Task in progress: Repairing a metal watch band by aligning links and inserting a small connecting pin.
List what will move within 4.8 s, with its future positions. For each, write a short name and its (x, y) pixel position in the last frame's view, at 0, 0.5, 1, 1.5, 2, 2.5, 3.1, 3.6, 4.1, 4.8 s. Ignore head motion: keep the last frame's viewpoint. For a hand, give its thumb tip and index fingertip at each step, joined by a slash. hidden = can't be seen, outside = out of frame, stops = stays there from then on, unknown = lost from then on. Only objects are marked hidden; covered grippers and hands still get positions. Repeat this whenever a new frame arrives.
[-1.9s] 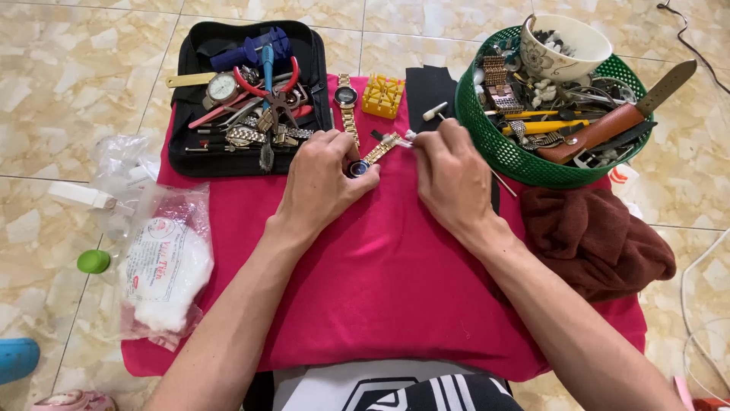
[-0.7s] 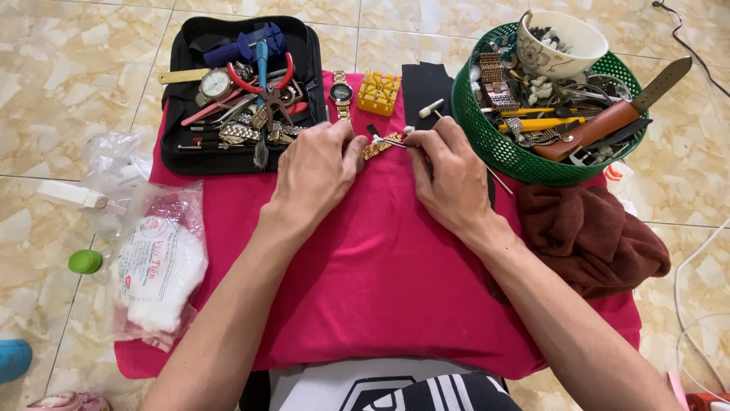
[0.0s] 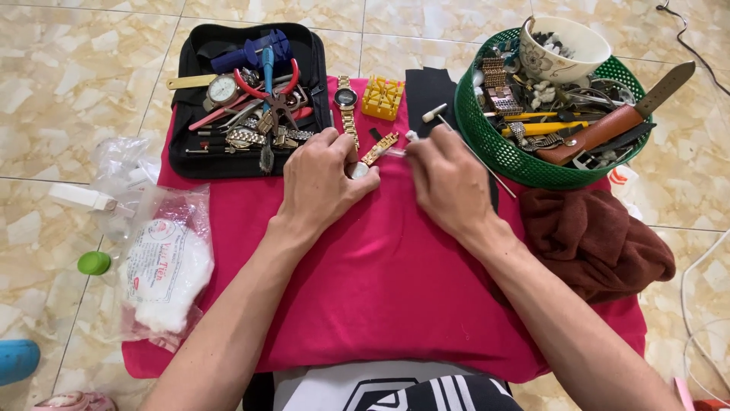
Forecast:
gold watch with blue dial: (360, 169) (361, 169) (360, 169) (361, 169) (361, 169) (358, 169) (342, 121) (340, 87) (339, 103) (340, 104)
small white cotton wad: (382, 147) (390, 138) (371, 158) (387, 139) stops
left hand: (379, 171)/(347, 172) (378, 171)/(347, 173) (377, 174)/(347, 174) (375, 173)/(347, 173) (376, 173)/(347, 173) (373, 171)/(353, 165) (355, 127)/(340, 126) (351, 96)/(341, 73) (351, 110)/(339, 80) (365, 149)/(362, 140)

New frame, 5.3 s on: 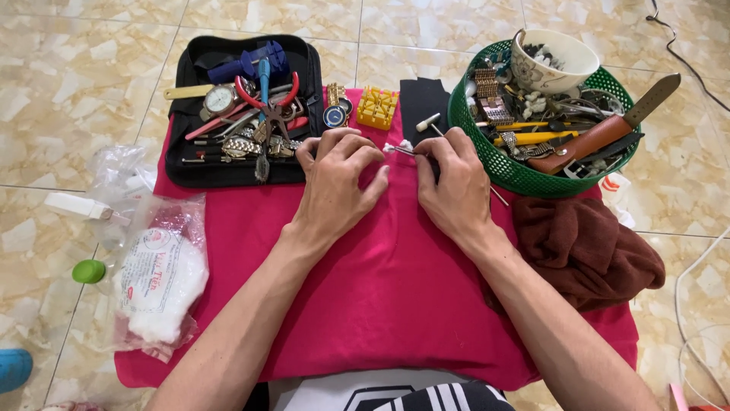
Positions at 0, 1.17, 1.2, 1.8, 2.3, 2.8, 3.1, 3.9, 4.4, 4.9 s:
metal tweezers: (407, 152) (402, 153) (403, 153) (400, 155) (397, 158) (393, 160) (399, 155) (420, 150) (415, 152) (414, 152)
small white cotton wad: (388, 147) hidden hidden hidden (371, 156) (371, 157) (376, 150) (390, 132) (385, 134) hidden
left hand: (387, 170)/(384, 161) (388, 169)/(383, 164) (387, 167)/(385, 162) (387, 163)/(382, 159) (381, 167)/(376, 142) (383, 168)/(374, 143) (383, 164)/(384, 141) (390, 139)/(395, 129) (382, 137)/(383, 137) (399, 141)/(398, 140)
right hand: (418, 158)/(420, 152) (414, 158)/(413, 151) (414, 158)/(413, 151) (413, 162)/(410, 151) (409, 162)/(404, 153) (406, 163)/(401, 156) (412, 158)/(409, 152) (432, 159)/(436, 155) (426, 161)/(429, 157) (425, 161)/(428, 156)

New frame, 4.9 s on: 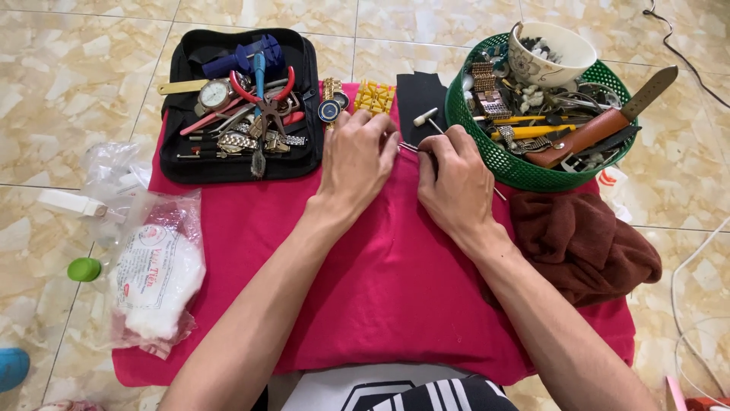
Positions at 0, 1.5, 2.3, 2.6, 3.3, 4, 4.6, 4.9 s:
red-handled pliers: (267, 105) (260, 106) (273, 102) (294, 121) (301, 127) (272, 135) stops
left hand: (396, 136)/(394, 135) (259, 128)/(239, 112) (293, 118)/(284, 95) (292, 138)/(290, 103) (287, 111)/(292, 92) (295, 121)/(302, 94) (283, 109)/(305, 95) (362, 134)/(375, 115)

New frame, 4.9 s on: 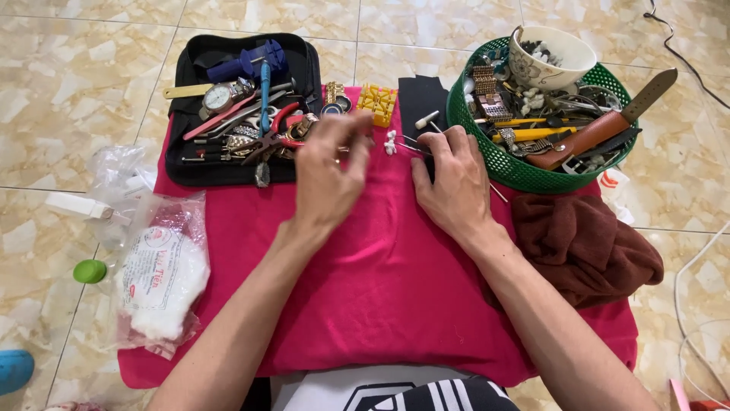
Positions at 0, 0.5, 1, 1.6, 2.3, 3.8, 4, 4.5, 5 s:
red-handled pliers: (276, 138) (276, 138) (276, 138) (276, 138) (278, 121) (287, 133) (287, 139) (241, 140) (241, 140)
blue-handled brush: (265, 110) (265, 110) (265, 110) (265, 110) (265, 110) (240, 111) stops
square metal watch case: hidden (376, 162) (381, 168) (379, 180) stops
left hand: (364, 136)/(377, 118) (378, 181)/(374, 145) (389, 183)/(378, 146) (369, 146)/(353, 156) (315, 144)/(321, 130) (310, 136)/(287, 134) (309, 139)/(283, 138) (363, 153)/(372, 149) (388, 176)/(380, 166)
right hand: (416, 162)/(421, 143) (429, 160)/(429, 140) (416, 158)/(407, 149) (411, 159)/(404, 153) (412, 162)/(405, 155) (408, 166)/(403, 160) (409, 165)/(403, 159) (399, 171)/(398, 161) (416, 168)/(402, 159)

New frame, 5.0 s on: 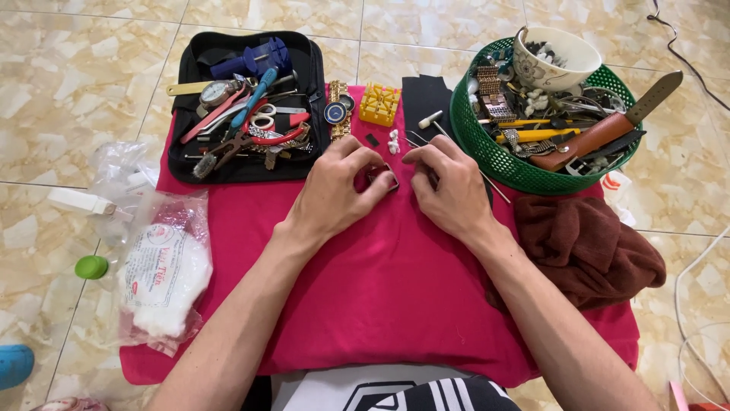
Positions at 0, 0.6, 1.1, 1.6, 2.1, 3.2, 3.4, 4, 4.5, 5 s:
square metal watch case: (384, 178) (380, 173) (366, 165) (365, 166) (372, 165) (383, 162) (384, 162) (394, 175) stops
small black sandpaper piece: (372, 139) (372, 139) (372, 139) (383, 144) (394, 149) (397, 151) (404, 152) (395, 163) hidden hidden
left hand: (392, 176)/(384, 165) (389, 187)/(382, 158) (377, 183)/(374, 146) (378, 180)/(372, 145) (384, 181)/(379, 147) (388, 187)/(390, 139) (389, 187)/(386, 134) (397, 194)/(399, 152) stops
right hand: (420, 167)/(406, 159) (406, 193)/(399, 205) (408, 163)/(396, 151) (374, 144)/(369, 132) (401, 151)/(400, 144) (405, 158)/(399, 146) (407, 154)/(401, 140) (398, 162)/(391, 152) (394, 167)/(387, 157) (396, 167)/(387, 157)

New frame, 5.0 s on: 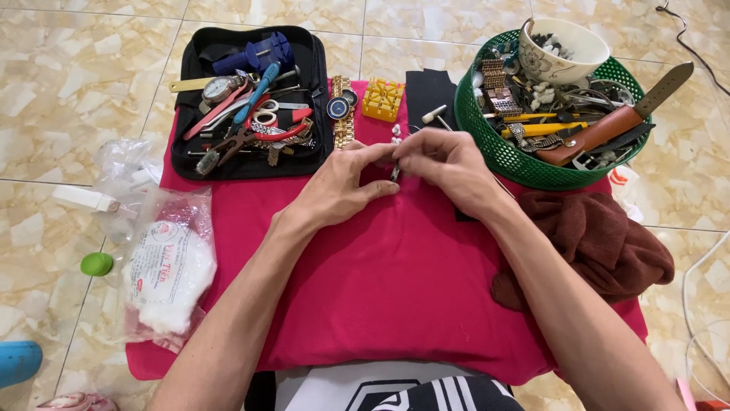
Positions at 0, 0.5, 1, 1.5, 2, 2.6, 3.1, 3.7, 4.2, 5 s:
right hand: (400, 162)/(391, 152) (404, 154)/(398, 143) (406, 153)/(400, 141) (404, 152)/(399, 141) (405, 154)/(399, 143) (407, 151)/(399, 138) (409, 151)/(400, 137) (407, 156)/(401, 146) (408, 150)/(400, 136) (404, 156)/(398, 145)

